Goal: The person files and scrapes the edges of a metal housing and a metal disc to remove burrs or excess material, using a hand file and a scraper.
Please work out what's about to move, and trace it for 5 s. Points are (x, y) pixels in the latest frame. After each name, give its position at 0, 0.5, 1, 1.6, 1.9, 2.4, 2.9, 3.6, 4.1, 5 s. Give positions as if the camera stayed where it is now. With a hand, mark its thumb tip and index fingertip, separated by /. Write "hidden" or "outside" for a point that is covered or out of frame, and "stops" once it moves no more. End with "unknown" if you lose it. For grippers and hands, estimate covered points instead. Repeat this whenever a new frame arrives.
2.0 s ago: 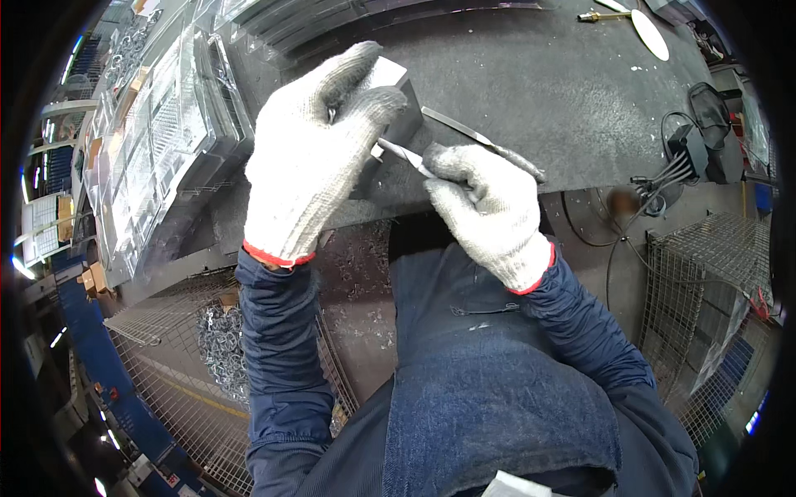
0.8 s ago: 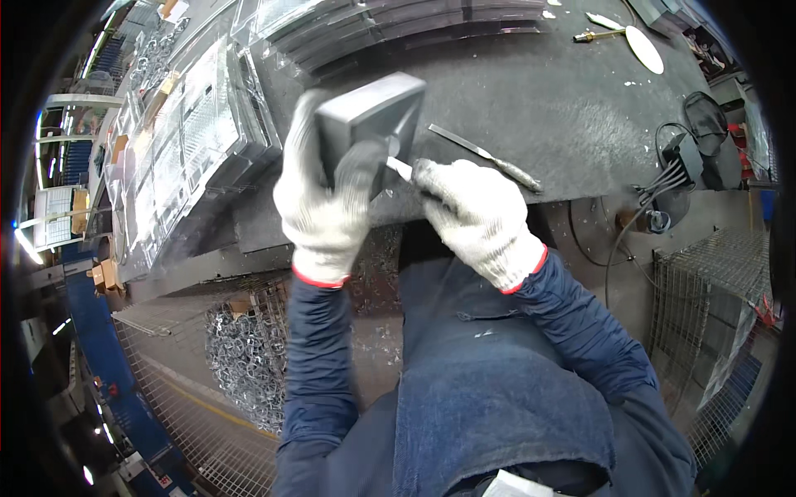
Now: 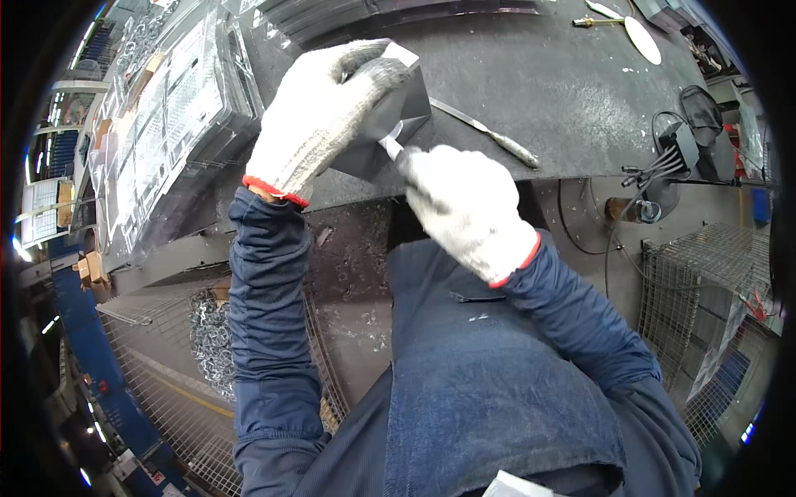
square silver metal housing: (386, 118) (382, 110) (382, 124) (351, 119) (357, 120) (359, 113) (378, 145) (376, 134) (384, 139) (388, 135)
white stick-shaped scraper: (398, 153) (394, 129) (392, 126) (402, 136) (414, 170) (391, 117) (431, 54) (449, 72) (388, 143) (396, 140)
left hand: (397, 71)/(385, 47) (392, 74)/(385, 45) (381, 59)/(371, 43) (298, 105)/(298, 101) (294, 111)/(293, 108) (305, 97)/(301, 96) (360, 89)/(354, 74) (340, 121)/(322, 106) (371, 99)/(361, 78) (374, 90)/(371, 81)
right hand: (414, 172)/(410, 159) (417, 144)/(411, 137) (414, 128)/(404, 110) (408, 156)/(409, 130) (418, 189)/(416, 160) (416, 148)/(405, 128) (448, 81)/(448, 56) (454, 103)/(461, 79) (424, 173)/(399, 147) (428, 163)/(405, 147)

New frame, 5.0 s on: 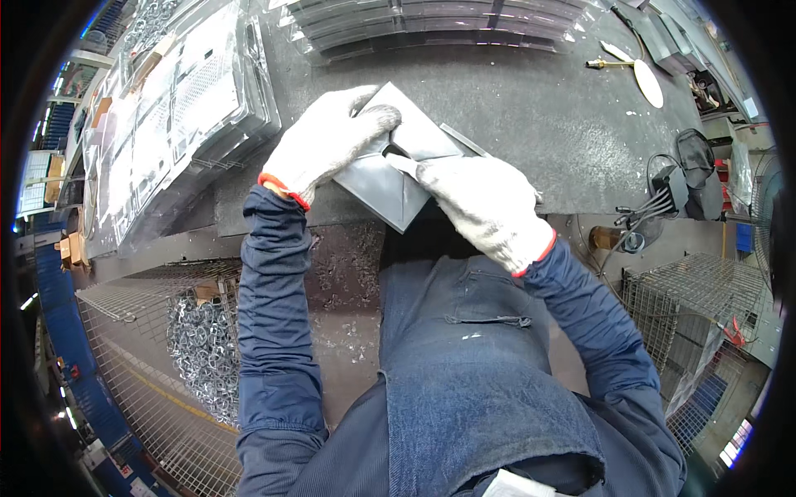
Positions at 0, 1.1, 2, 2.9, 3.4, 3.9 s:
square silver metal housing: (396, 158) (396, 148) (337, 115) (128, 112) (117, 143) (136, 119)
white stick-shaped scraper: (409, 168) (442, 187) (477, 202) (426, 202) (422, 215) (463, 180)
left hand: (392, 115)/(387, 103) (404, 108)/(395, 94) (308, 112)/(286, 97) (118, 144)/(120, 135) (127, 162)/(129, 148) (112, 135)/(111, 120)
right hand: (437, 192)/(418, 175) (459, 206)/(450, 184) (487, 224)/(485, 207) (442, 215)/(432, 193) (441, 231)/(431, 207) (475, 205)/(470, 178)

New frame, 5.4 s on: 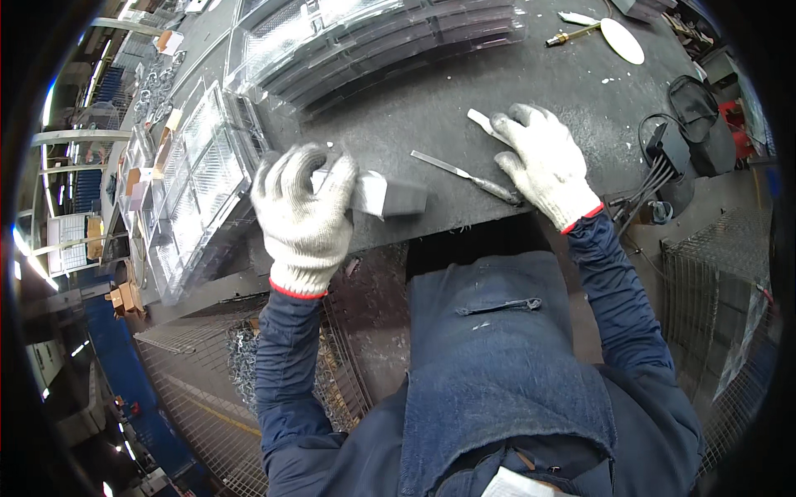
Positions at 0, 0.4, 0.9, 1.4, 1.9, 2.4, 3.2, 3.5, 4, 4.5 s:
square silver metal housing: (371, 193) (355, 220) (347, 194) (333, 206) (328, 207) (326, 207) (381, 192) (348, 189) (350, 194) (353, 188)
flat metal hand file: (469, 176) (465, 172) (470, 198) (421, 226) (415, 229) (423, 209) (434, 143) (443, 164) (447, 163) (417, 214)
left hand: (332, 191)/(349, 156) (330, 265)/(331, 196) (346, 207)/(291, 151) (352, 243)/(298, 215) (352, 241)/(296, 222) (332, 236)/(289, 214) (345, 198)/(301, 158) (337, 182)/(300, 143) (327, 178)/(304, 145) (339, 177)/(309, 143)
right hand: (508, 155)/(501, 121) (484, 202)/(476, 173) (490, 212)/(487, 189) (458, 245)/(436, 221) (447, 249)/(426, 225) (451, 236)/(428, 204) (430, 170)/(425, 154) (443, 190)/(440, 172) (456, 183)/(449, 158) (445, 224)/(429, 205)

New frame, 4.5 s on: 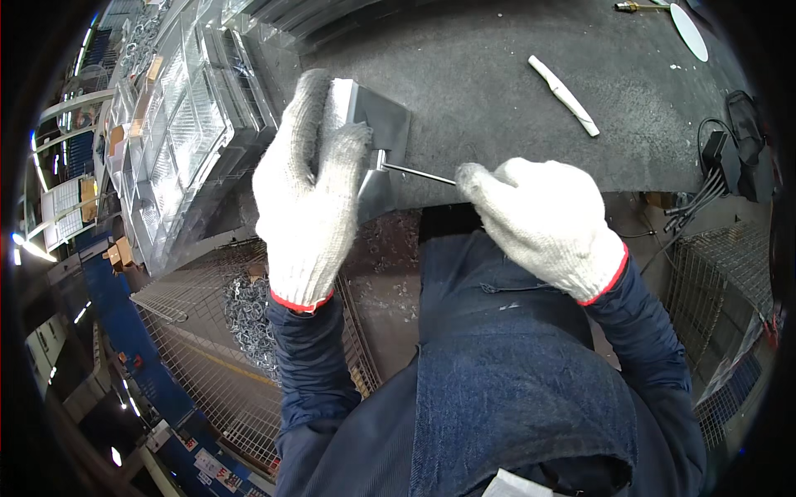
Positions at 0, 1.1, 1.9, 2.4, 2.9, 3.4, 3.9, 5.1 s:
square silver metal housing: (371, 143) (375, 125) (373, 129) (370, 141) (375, 124) (384, 125) (383, 122) (393, 132)
white stick-shaped scraper: (565, 94) (565, 94) (565, 94) (563, 94) (425, 164) (404, 175) (397, 166) (419, 179)
flat metal hand file: (454, 183) (407, 171) (441, 179) (485, 119) stops
left hand: (353, 130)/(311, 82) (371, 132)/(333, 79) (367, 133)/(331, 81) (356, 132)/(319, 84) (356, 128)/(322, 78) (376, 138)/(343, 79) (376, 137)/(344, 77) (380, 143)/(351, 78)
right hand: (486, 199)/(470, 173) (443, 194)/(423, 164) (483, 190)/(462, 169) (563, 127)/(570, 95) (455, 189)/(439, 167) (420, 195)/(418, 175) (414, 179)/(419, 165) (425, 195)/(424, 174)

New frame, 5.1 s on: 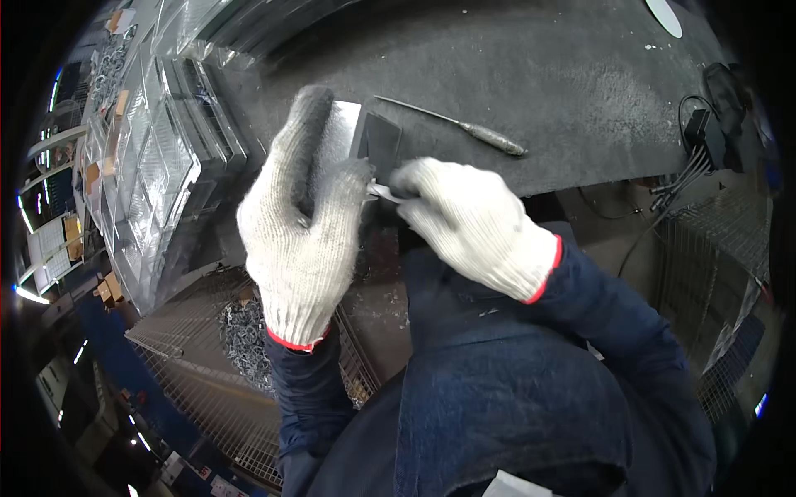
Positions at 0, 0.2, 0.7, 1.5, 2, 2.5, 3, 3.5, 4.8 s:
square silver metal housing: (361, 149) (356, 152) (359, 150) (311, 171) (328, 203) (329, 176) (320, 107) (322, 191) (329, 182)
white stick-shaped scraper: (393, 196) (399, 207) (378, 191) (359, 190) (373, 242) (376, 230) (378, 219) (380, 209) (383, 207)
left hand: (348, 163)/(310, 97) (338, 161)/(303, 97) (338, 162)/(309, 100) (350, 220)/(287, 203) (358, 246)/(318, 238) (370, 242)/(332, 212) (304, 102)/(267, 70) (325, 233)/(260, 198) (339, 219)/(271, 186)
right hand: (402, 210)/(398, 188) (408, 218)/(398, 195) (413, 207)/(405, 190) (358, 171)/(356, 154) (382, 224)/(375, 209) (377, 195)/(375, 177) (354, 153)/(353, 133) (389, 214)/(383, 195) (396, 210)/(385, 194)

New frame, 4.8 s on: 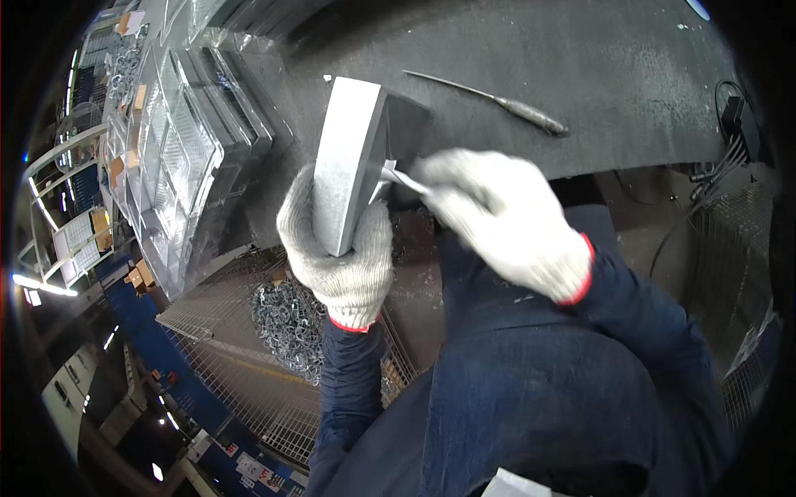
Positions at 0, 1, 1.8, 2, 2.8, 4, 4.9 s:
square silver metal housing: (361, 162) (351, 153) (365, 149) (357, 144) (379, 156) (385, 152) (389, 149)
white stick-shaped scraper: (417, 186) (402, 162) (413, 158) (383, 150) (339, 34) (416, 158) (434, 148)
left hand: (372, 200)/(300, 167) (313, 185)/(285, 159) (320, 173)/(316, 156) (311, 164)/(310, 144) (307, 122)/(299, 50) (341, 107)/(343, 82) (351, 102)/(347, 76)
right hand: (432, 190)/(420, 174) (433, 182)/(422, 160) (444, 174)/(428, 157) (425, 170)/(410, 153) (383, 37)/(356, 17) (462, 177)/(434, 163) (478, 158)/(448, 142)

